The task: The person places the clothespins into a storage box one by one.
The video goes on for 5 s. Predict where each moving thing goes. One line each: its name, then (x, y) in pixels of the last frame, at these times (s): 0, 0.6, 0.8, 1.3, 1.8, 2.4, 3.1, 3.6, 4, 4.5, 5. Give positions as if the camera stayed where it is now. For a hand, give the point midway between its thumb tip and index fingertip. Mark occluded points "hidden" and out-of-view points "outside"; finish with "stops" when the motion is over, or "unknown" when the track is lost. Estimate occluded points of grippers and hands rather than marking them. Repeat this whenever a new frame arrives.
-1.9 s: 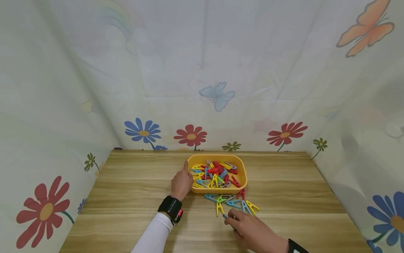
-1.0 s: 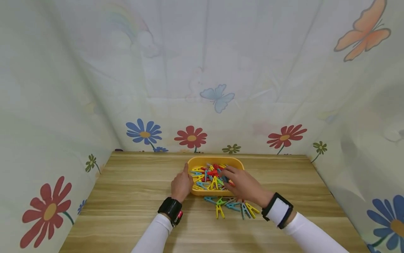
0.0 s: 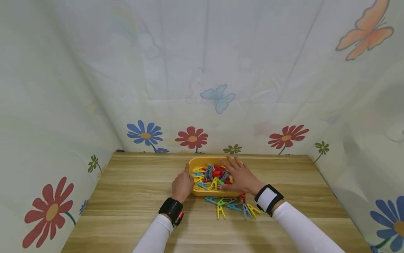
light blue clothespin: (235, 207) (235, 207) (235, 207) (235, 207) (235, 207) (231, 215) (237, 219) (239, 214) (240, 209) (241, 203) (239, 181)
right hand: (223, 172) (228, 190) (226, 200) (226, 222) (228, 225) (230, 226) (233, 224) (234, 231) (235, 234) (242, 213) (241, 188)

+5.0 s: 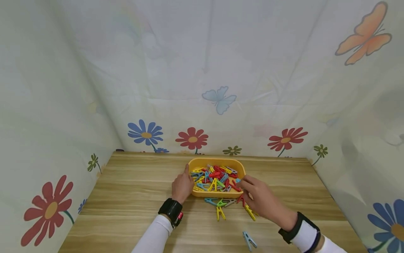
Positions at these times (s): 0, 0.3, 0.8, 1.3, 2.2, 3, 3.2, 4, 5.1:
light blue clothespin: (238, 181) (234, 171) (223, 165) (221, 169) stops
light blue clothespin: (249, 240) (249, 240) (249, 240) (249, 240) (249, 240) (249, 240) (247, 242) hidden (231, 181)
right hand: (240, 189) (235, 173) (224, 164) (218, 168) (237, 199) (240, 236) (242, 244) (245, 247) (236, 186)

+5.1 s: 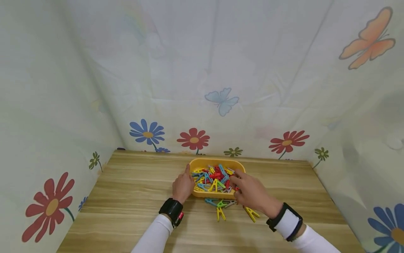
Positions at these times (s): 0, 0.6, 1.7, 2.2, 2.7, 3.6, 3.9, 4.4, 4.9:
light blue clothespin: (232, 182) (221, 167) hidden hidden hidden hidden hidden hidden hidden
yellow clothespin: (252, 214) (252, 214) (252, 214) (252, 214) (252, 214) (251, 212) (251, 217) (249, 226) (245, 211)
right hand: (237, 187) (220, 166) (226, 170) (237, 183) (249, 196) (250, 211) (252, 217) (248, 224) (242, 210)

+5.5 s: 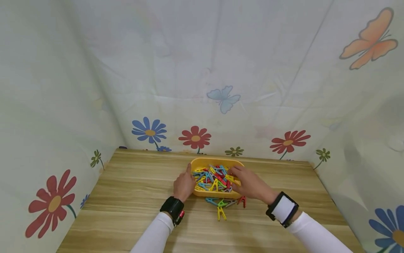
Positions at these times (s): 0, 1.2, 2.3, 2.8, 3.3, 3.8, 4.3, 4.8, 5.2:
yellow clothespin: (234, 180) (211, 171) stops
yellow clothespin: (221, 213) (221, 213) (221, 213) (221, 213) (223, 222) (224, 223) (225, 228) (226, 215) (231, 184)
right hand: (231, 179) (216, 163) (217, 199) (217, 217) (222, 221) (224, 231) (224, 237) (224, 223) (227, 189)

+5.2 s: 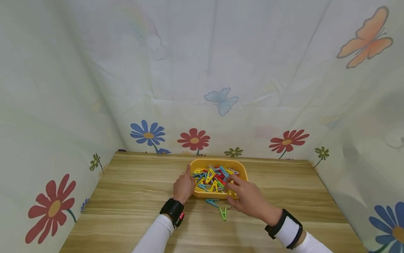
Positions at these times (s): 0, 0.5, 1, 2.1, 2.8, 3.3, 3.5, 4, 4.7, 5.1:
yellow clothespin: (230, 187) (221, 176) (213, 170) stops
green clothespin: (223, 214) (223, 214) (223, 214) (223, 214) (223, 214) (226, 220) (226, 222) (223, 228) (217, 215) (215, 194)
right hand: (227, 193) (221, 180) (215, 175) (220, 214) (223, 214) (227, 217) (228, 219) (226, 225) (220, 214) (219, 192)

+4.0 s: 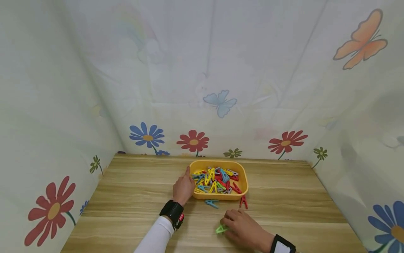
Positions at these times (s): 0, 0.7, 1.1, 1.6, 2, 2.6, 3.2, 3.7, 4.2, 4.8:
green clothespin: (222, 229) (216, 217) (214, 195) (214, 175) (215, 175) (216, 183) stops
gray clothespin: (234, 227) (234, 227) (234, 227) (234, 227) (234, 227) (234, 227) (234, 227) (234, 227) (231, 229) (230, 235)
right hand: (225, 226) (219, 215) (218, 194) (218, 174) (217, 172) (219, 181) (221, 222) (231, 224) (230, 229) (233, 234)

